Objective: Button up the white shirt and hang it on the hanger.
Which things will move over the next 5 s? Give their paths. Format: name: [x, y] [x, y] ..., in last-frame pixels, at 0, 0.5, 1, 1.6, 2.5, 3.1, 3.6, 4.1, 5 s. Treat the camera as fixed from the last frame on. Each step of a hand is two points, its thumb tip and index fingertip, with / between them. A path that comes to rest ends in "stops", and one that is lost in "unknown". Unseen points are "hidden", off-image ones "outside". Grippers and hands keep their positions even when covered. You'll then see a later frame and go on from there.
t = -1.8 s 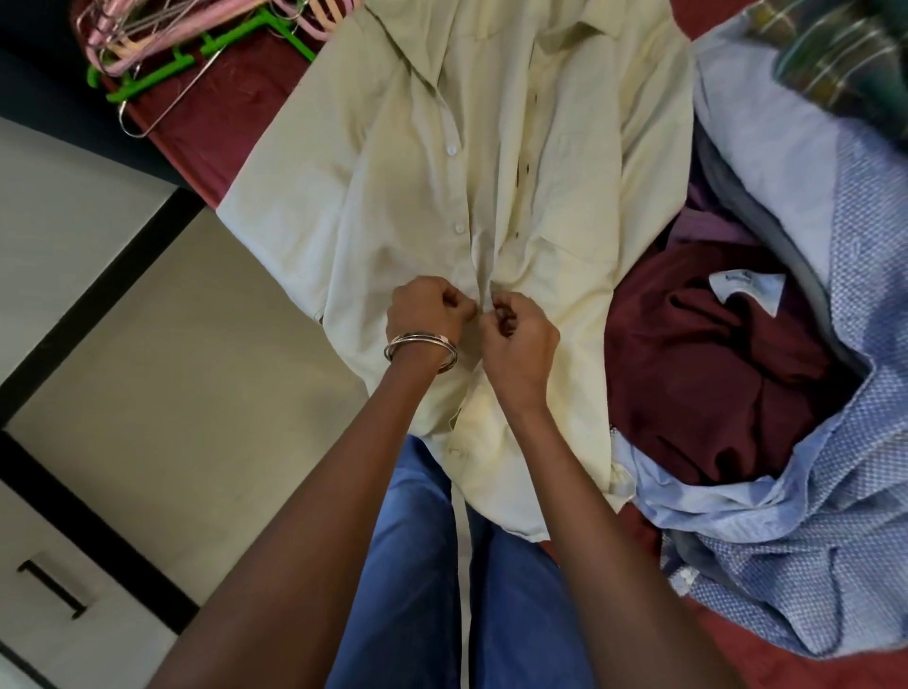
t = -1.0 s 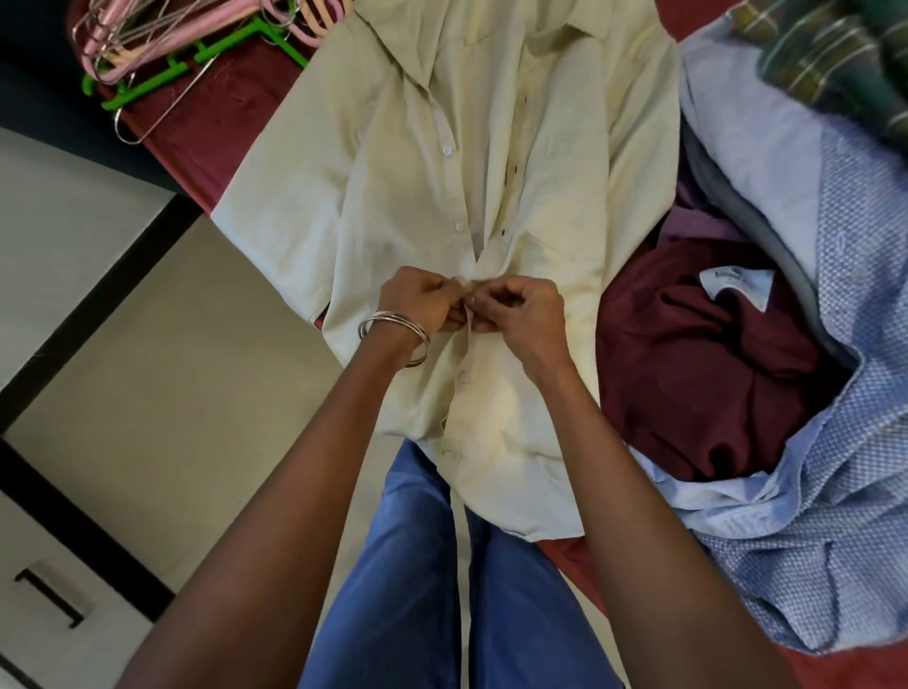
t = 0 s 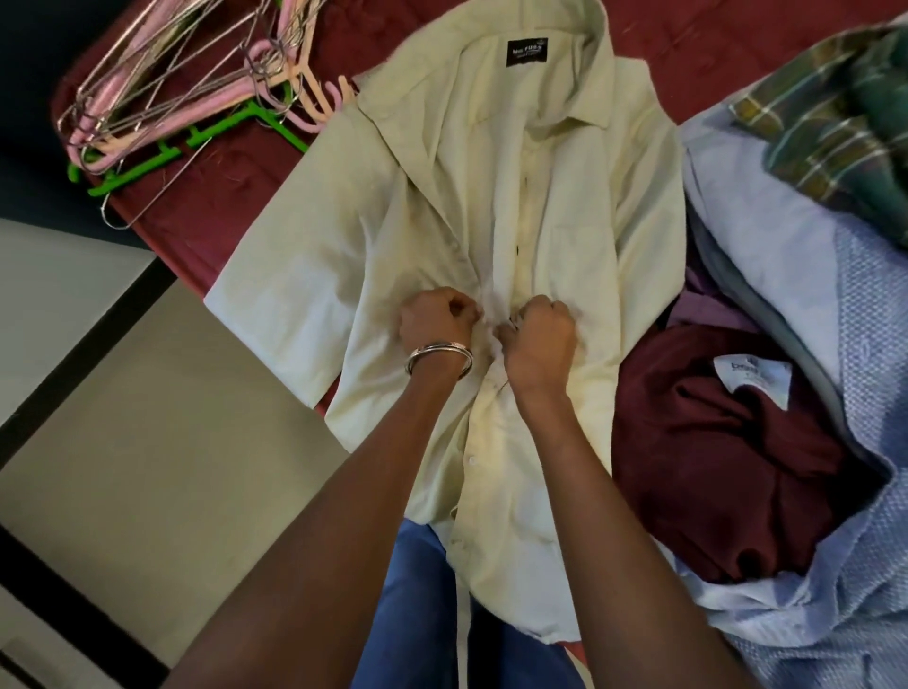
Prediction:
left hand: [476, 304]/[474, 303] [458, 309]/[467, 307] [472, 309]/[483, 299] [479, 301]/[485, 299] [469, 296]/[475, 276] [468, 235]/[479, 223] [478, 232]/[477, 234] [477, 220]/[481, 219] [489, 225]/[487, 226]
right hand: [510, 321]/[523, 313] [515, 331]/[524, 325] [541, 326]/[552, 317] [495, 300]/[488, 303] [490, 308]/[486, 307] [495, 237]/[527, 238] [523, 247]/[526, 247] [503, 215]/[506, 204] [487, 240]/[488, 228]

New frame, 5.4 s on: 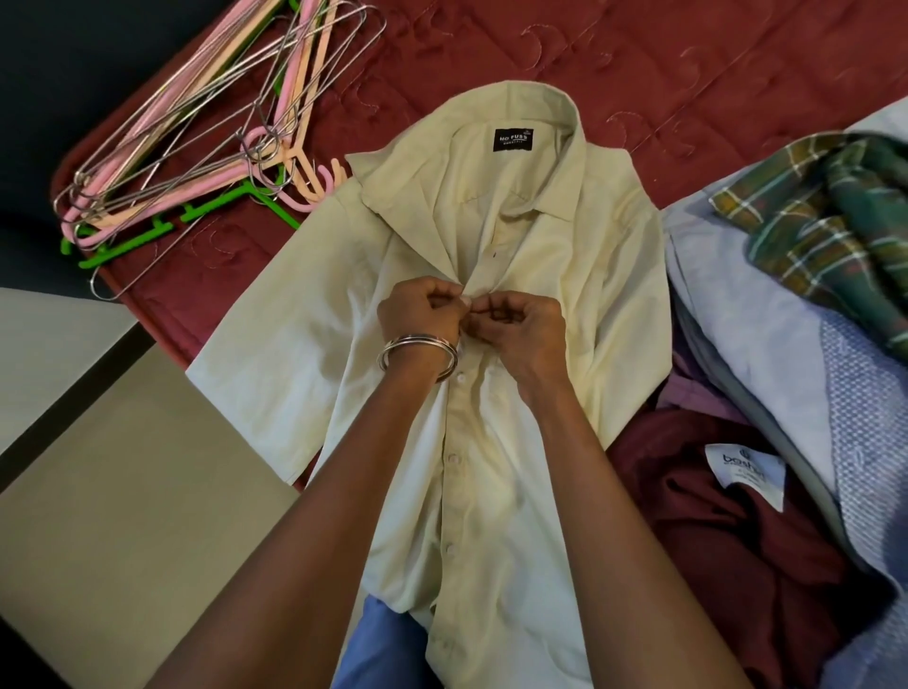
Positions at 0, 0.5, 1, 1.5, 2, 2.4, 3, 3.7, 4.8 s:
white button-up shirt: [471, 376] [470, 369] [478, 328] [494, 295] [479, 348] [451, 377] [401, 281] [401, 281] [473, 363]
metal wire hanger: hidden hidden hidden hidden hidden hidden hidden [124, 24] [640, 185]
left hand: [467, 297]/[465, 291] [439, 269]/[435, 273] [396, 131]/[356, 110] [501, 52]/[485, 45] [443, 270]/[438, 205] [277, 238]/[286, 236] [191, 168]/[197, 185] [67, 20]/[83, 43] [462, 218]/[480, 223]
right hand: [461, 325]/[468, 311] [533, 295]/[520, 282] [635, 116]/[646, 107] [648, 66]/[653, 44] [524, 282]/[542, 236] [489, 249]/[489, 226] [296, 124]/[298, 126] [282, 81]/[295, 39] [699, 113]/[695, 83]

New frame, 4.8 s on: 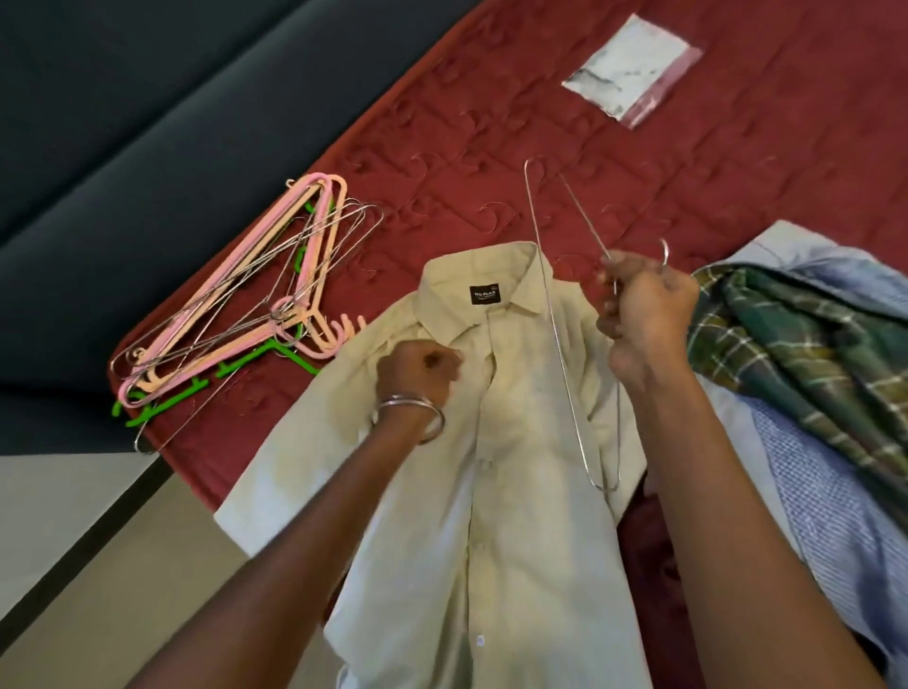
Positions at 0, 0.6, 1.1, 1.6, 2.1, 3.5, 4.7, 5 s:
white button-up shirt: [475, 476] [470, 432] [463, 423] [453, 428] [451, 429] [456, 414] [448, 467] [454, 455]
metal wire hanger: [585, 320] [485, 176] [476, 270] [491, 295] [523, 286] [473, 285] stops
left hand: [451, 357]/[466, 361] [416, 261]/[405, 276] [388, 244]/[389, 240] [376, 236]/[373, 224] [366, 246]/[376, 236] [412, 406]/[365, 409] [436, 359]/[449, 344] [463, 345]/[462, 336]
right hand: [612, 274]/[603, 259] [515, 153]/[503, 150] [498, 238]/[491, 248] [516, 269]/[509, 276] [529, 280]/[517, 281] [522, 427]/[580, 419] [457, 362]/[503, 373] [477, 369]/[490, 374]

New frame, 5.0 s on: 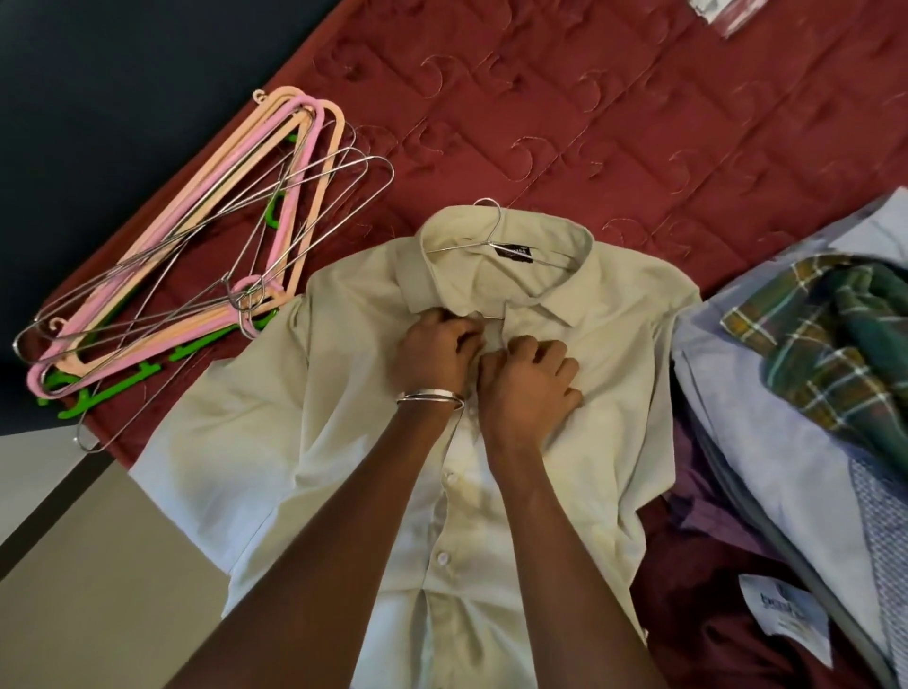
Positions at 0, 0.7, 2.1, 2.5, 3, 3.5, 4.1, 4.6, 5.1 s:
white button-up shirt: [461, 455] [459, 456] [460, 452] [464, 441] [466, 428] stops
left hand: [481, 332]/[479, 318] [475, 335]/[481, 329] [454, 286]/[448, 286] [484, 242]/[501, 241] [509, 248]/[513, 232] [501, 266]/[505, 238] [500, 291]/[505, 231] [491, 309]/[498, 250] [509, 306]/[503, 265]
right hand: [496, 362]/[511, 368] [494, 344]/[492, 336] [540, 312]/[530, 292] [570, 319]/[526, 299] [510, 270]/[510, 264] [522, 261]/[514, 259] [511, 265]/[516, 261] [504, 285]/[500, 278] [526, 273]/[532, 284]

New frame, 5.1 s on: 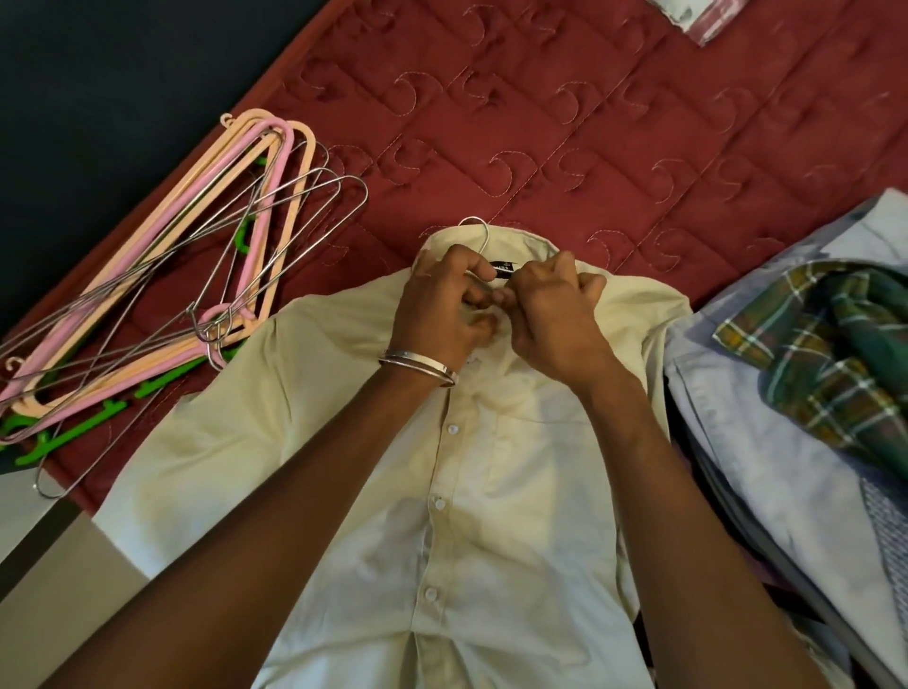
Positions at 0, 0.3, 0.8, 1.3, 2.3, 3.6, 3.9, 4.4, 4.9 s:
white button-up shirt: [447, 462] [447, 463] [449, 466] [438, 513] hidden hidden hidden hidden hidden
metal wire hanger: [488, 261] [488, 261] [472, 253] [615, 311] hidden hidden hidden hidden hidden
left hand: [492, 326]/[484, 284] [470, 329]/[439, 259] [327, 373]/[296, 298] [65, 442]/[78, 395] unknown
right hand: [509, 292]/[516, 302] [500, 264]/[518, 259] [468, 249]/[478, 242] [601, 296]/[603, 286] unknown

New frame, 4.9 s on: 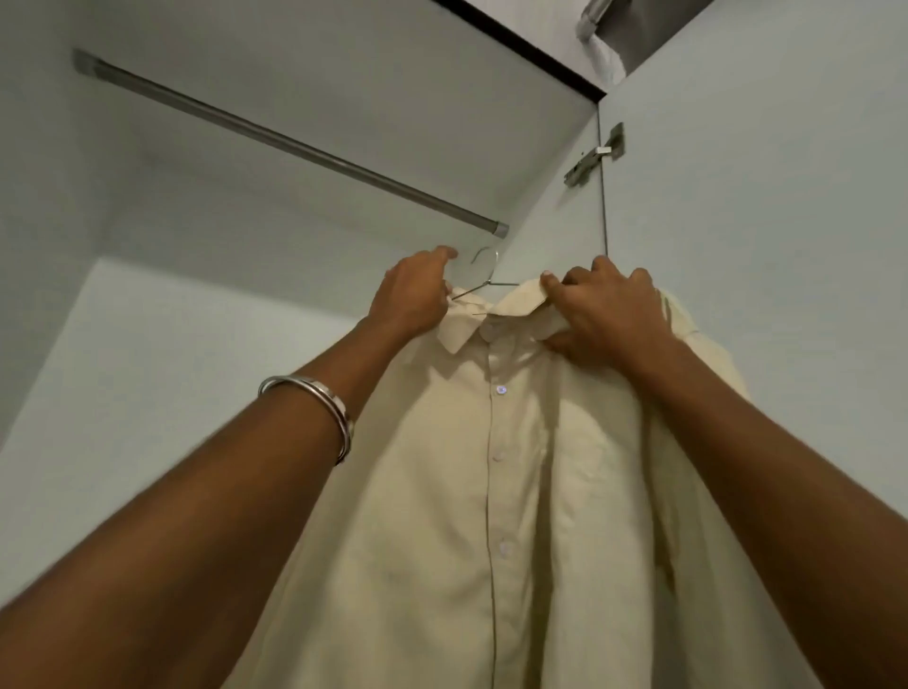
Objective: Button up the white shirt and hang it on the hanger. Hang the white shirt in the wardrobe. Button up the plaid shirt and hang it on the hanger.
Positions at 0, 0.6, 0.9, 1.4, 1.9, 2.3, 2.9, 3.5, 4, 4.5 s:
white button-up shirt: [504, 511] [470, 384] [477, 397] [480, 425] [480, 425] [480, 425] hidden hidden hidden hidden
metal wire hanger: [487, 288] [467, 239] [458, 251] [455, 254] hidden hidden hidden hidden hidden hidden
left hand: [442, 281]/[449, 256] [386, 299]/[393, 276] [383, 316]/[389, 295] [407, 396]/[417, 368] outside/[526, 655] unknown
right hand: [541, 329]/[550, 270] [501, 256]/[506, 236] [494, 266]/[496, 240] [549, 331]/[561, 268] [662, 685]/[710, 590] unknown

